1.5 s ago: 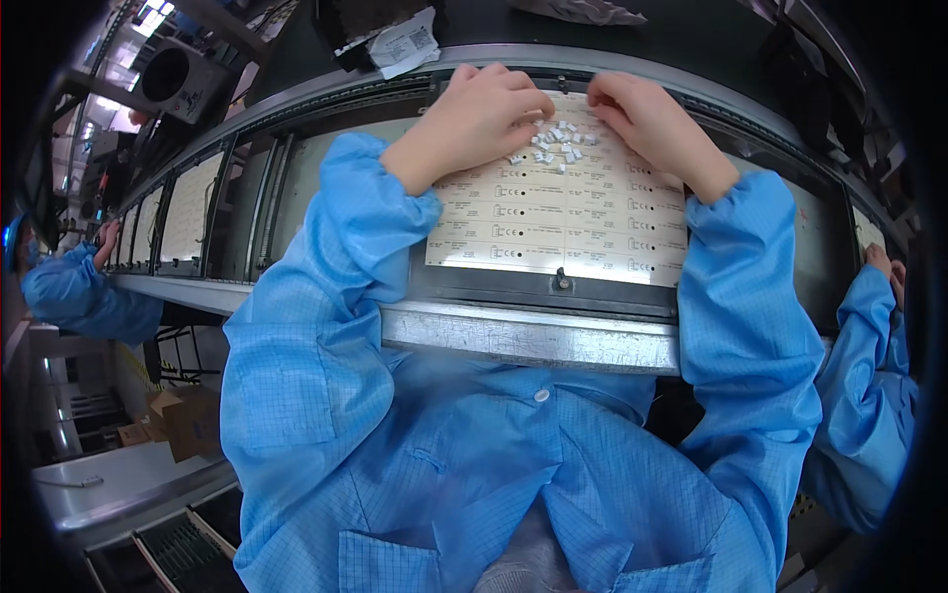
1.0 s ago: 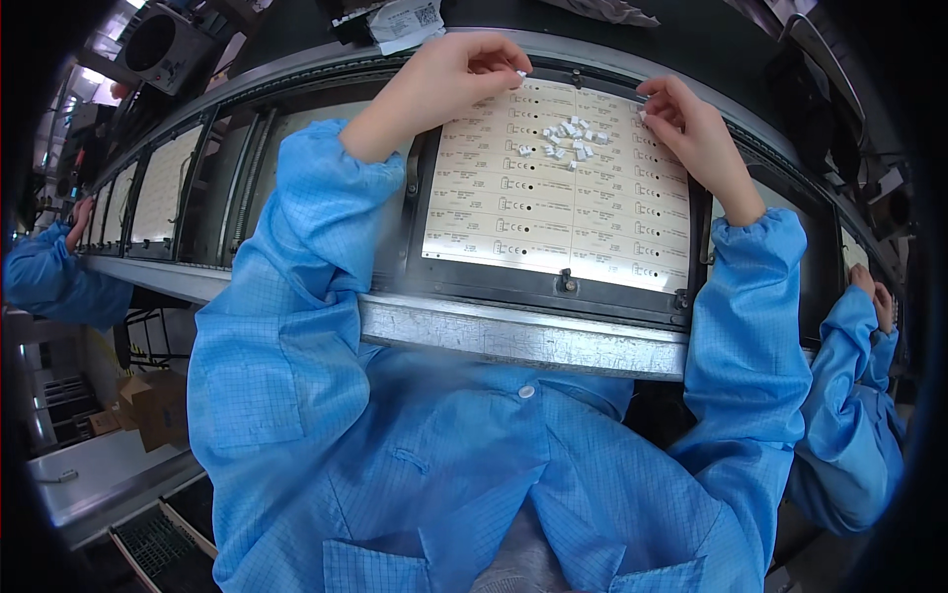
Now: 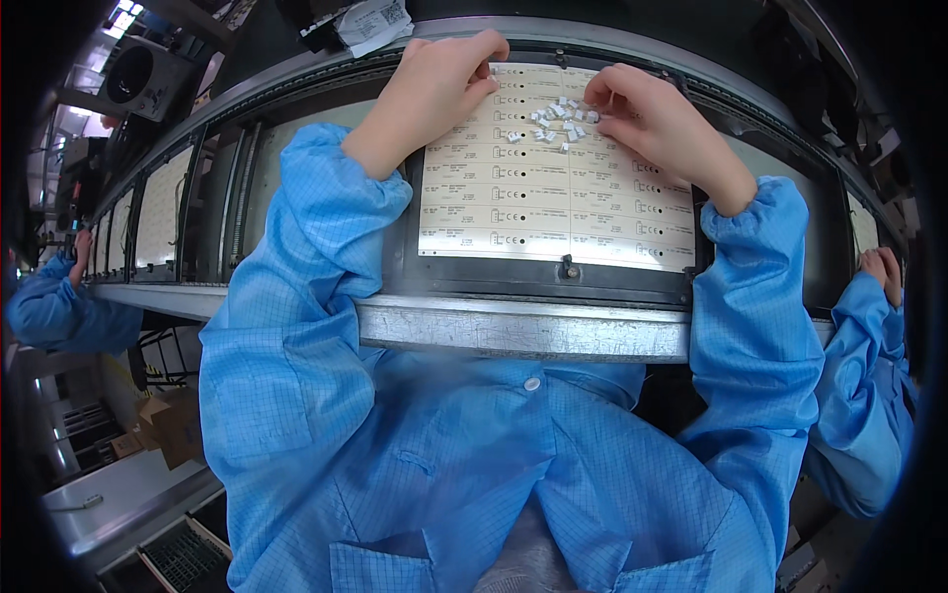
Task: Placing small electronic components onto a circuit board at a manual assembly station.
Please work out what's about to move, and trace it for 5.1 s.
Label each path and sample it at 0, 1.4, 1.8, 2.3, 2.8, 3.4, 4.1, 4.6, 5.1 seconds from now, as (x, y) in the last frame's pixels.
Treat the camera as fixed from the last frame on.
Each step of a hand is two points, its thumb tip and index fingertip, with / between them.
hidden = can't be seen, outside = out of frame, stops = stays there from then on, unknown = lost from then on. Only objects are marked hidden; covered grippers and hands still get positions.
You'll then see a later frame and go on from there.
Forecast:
small white connector: (512, 136) (512, 136) (536, 137) hidden hidden hidden (532, 97) hidden hidden
small white connector: (595, 116) (655, 99) (658, 104) (651, 116) hidden hidden hidden hidden hidden
small white connector: hidden hidden hidden hidden (624, 123) (618, 130) (657, 117) (672, 115) (668, 135)
left hand: (494, 83)/(493, 73) (509, 90)/(513, 81) (526, 135)/(527, 130) (532, 124)/(541, 117) (512, 92)/(517, 87) (513, 87)/(516, 78) (522, 93)/(529, 87) (580, 97)/(597, 85) (594, 107)/(599, 109)
right hand: (602, 116)/(597, 102) (653, 105)/(653, 103) (664, 109)/(651, 99) (657, 116)/(651, 106) (642, 124)/(642, 112) (631, 132)/(626, 120) (661, 121)/(662, 112) (676, 121)/(666, 103) (675, 131)/(667, 122)

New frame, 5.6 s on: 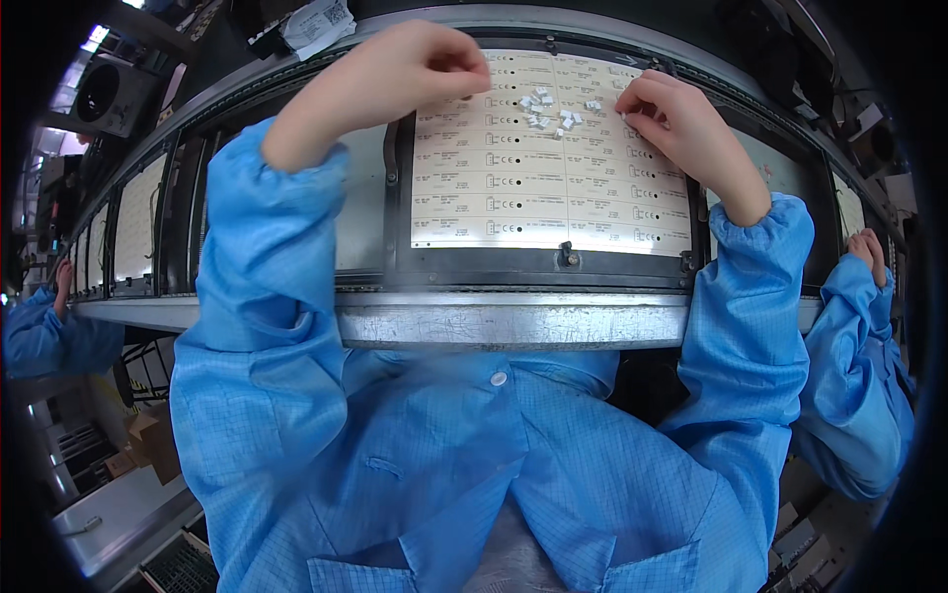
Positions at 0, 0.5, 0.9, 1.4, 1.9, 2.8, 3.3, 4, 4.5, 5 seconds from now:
small white connector: hidden (465, 85) (475, 84) (505, 101) (498, 99) hidden hidden hidden hidden hidden
small white connector: hidden hidden hidden hidden hidden hidden (541, 78) (511, 101) (521, 112) hidden
small white connector: (622, 114) (648, 114) (674, 114) stops
small white connector: hidden (579, 120) (646, 93) (652, 107) (654, 105) (663, 109) (652, 128) (655, 133) hidden hidden
left hand: (484, 92)/(480, 88) (458, 83)/(466, 75) (463, 82)/(480, 73) (489, 102)/(500, 96) (484, 93)/(495, 93) (543, 101)/(545, 81) (539, 82)/(531, 66) (501, 101)/(508, 88) (513, 113)/(516, 111) (515, 111)/(518, 110)
right hand: (629, 112)/(624, 104) (589, 123)/(582, 109) (642, 103)/(651, 93) (645, 117)/(653, 109) (647, 112)/(655, 107) (667, 115)/(653, 103) (657, 129)/(651, 119) (659, 137)/(660, 127) (607, 113)/(591, 96) (636, 112)/(628, 96)

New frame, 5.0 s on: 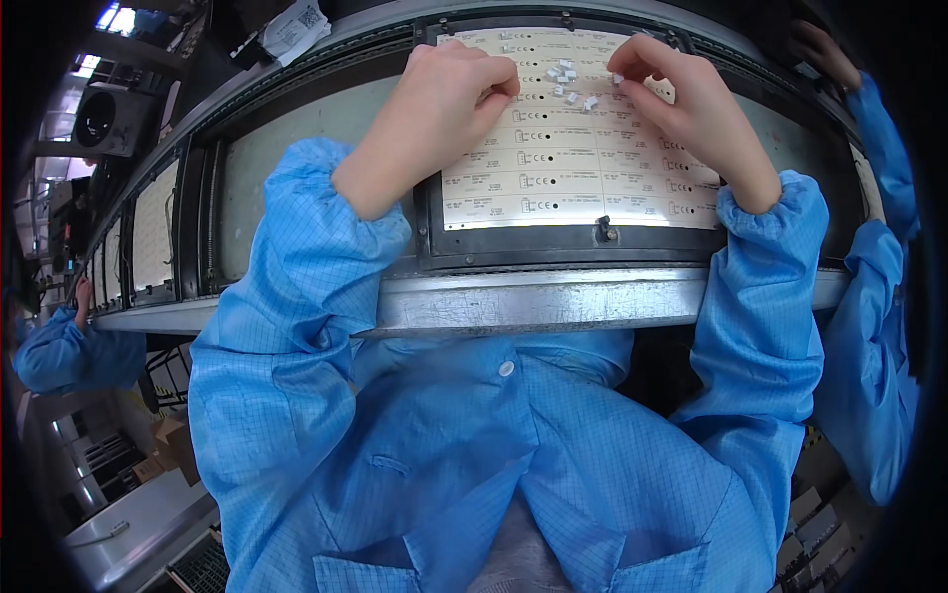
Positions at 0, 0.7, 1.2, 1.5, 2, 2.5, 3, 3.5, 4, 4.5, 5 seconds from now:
small white connector: hidden hidden (528, 68) (526, 107) (536, 117) (541, 115) (545, 114) stops
small white connector: hidden hidden hidden hidden hidden hidden (580, 88) (546, 73) (548, 82) (551, 130) (548, 134)
small white connector: (618, 79) (677, 114) (669, 124) hidden hidden hidden (678, 121) stops
small white connector: hidden (600, 102) (600, 102) (600, 102) (606, 109) (652, 94) (690, 144) (685, 143) hidden hidden hidden
left hand: (506, 95)/(509, 93) (567, 92)/(573, 90) (518, 79)/(530, 68) (507, 103)/(523, 99) (521, 115)/(528, 114) (549, 109)/(554, 104) (578, 90)/(579, 77) (542, 83)/(550, 69) (549, 100)/(558, 84) (540, 135)/(545, 126) (528, 133)/(534, 132)
right hand: (626, 86)/(618, 71) (684, 120)/(675, 106) (678, 127)/(671, 116) (676, 119)/(666, 100) (618, 111)/(622, 101) (662, 103)/(652, 85) (700, 149)/(692, 137) (696, 148)/(688, 136) (669, 136)/(663, 111) (627, 98)/(625, 89) (639, 95)/(638, 84)

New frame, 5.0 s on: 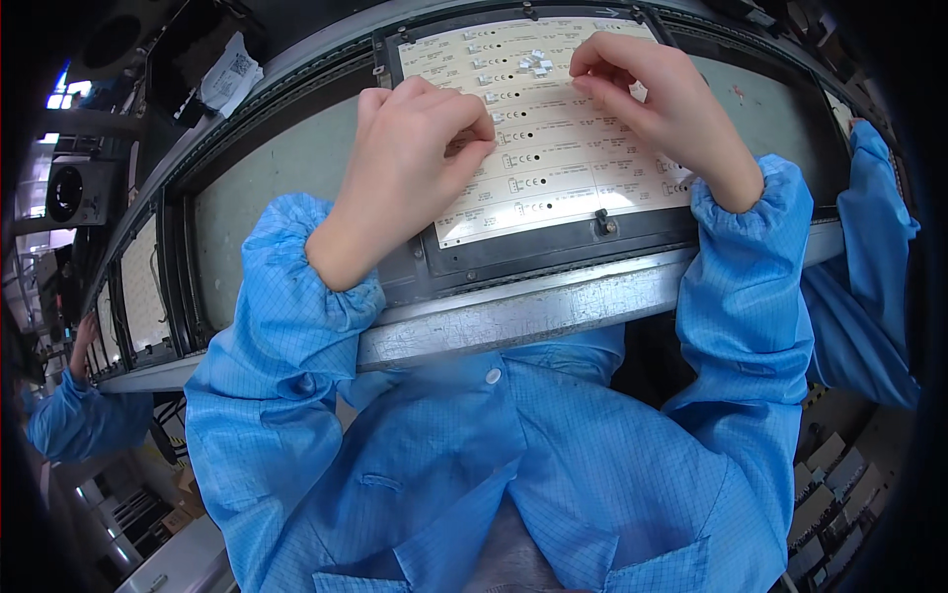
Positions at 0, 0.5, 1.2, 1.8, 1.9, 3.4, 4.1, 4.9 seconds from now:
small white connector: hidden hidden hidden (481, 85) (492, 94) hidden (493, 162) (493, 162)
small white connector: hidden hidden hidden hidden hidden (510, 57) (502, 96) (492, 143)
small white connector: (575, 79) (576, 72) (668, 125) (649, 143) (649, 142) (645, 144) (645, 144) hidden
left hand: (476, 144)/(482, 142) (480, 142)/(488, 139) (510, 67)/(511, 57) (478, 98)/(487, 78) (479, 104)/(488, 83) (494, 162)/(498, 150) (506, 52)/(505, 48) (472, 147)/(479, 135)
right hand: (581, 83)/(579, 72) (584, 77)/(582, 67) (678, 128)/(664, 115) (661, 147)/(654, 137) (660, 147)/(655, 136) (579, 72)/(569, 51) (666, 166)/(657, 150) (677, 172)/(659, 166)

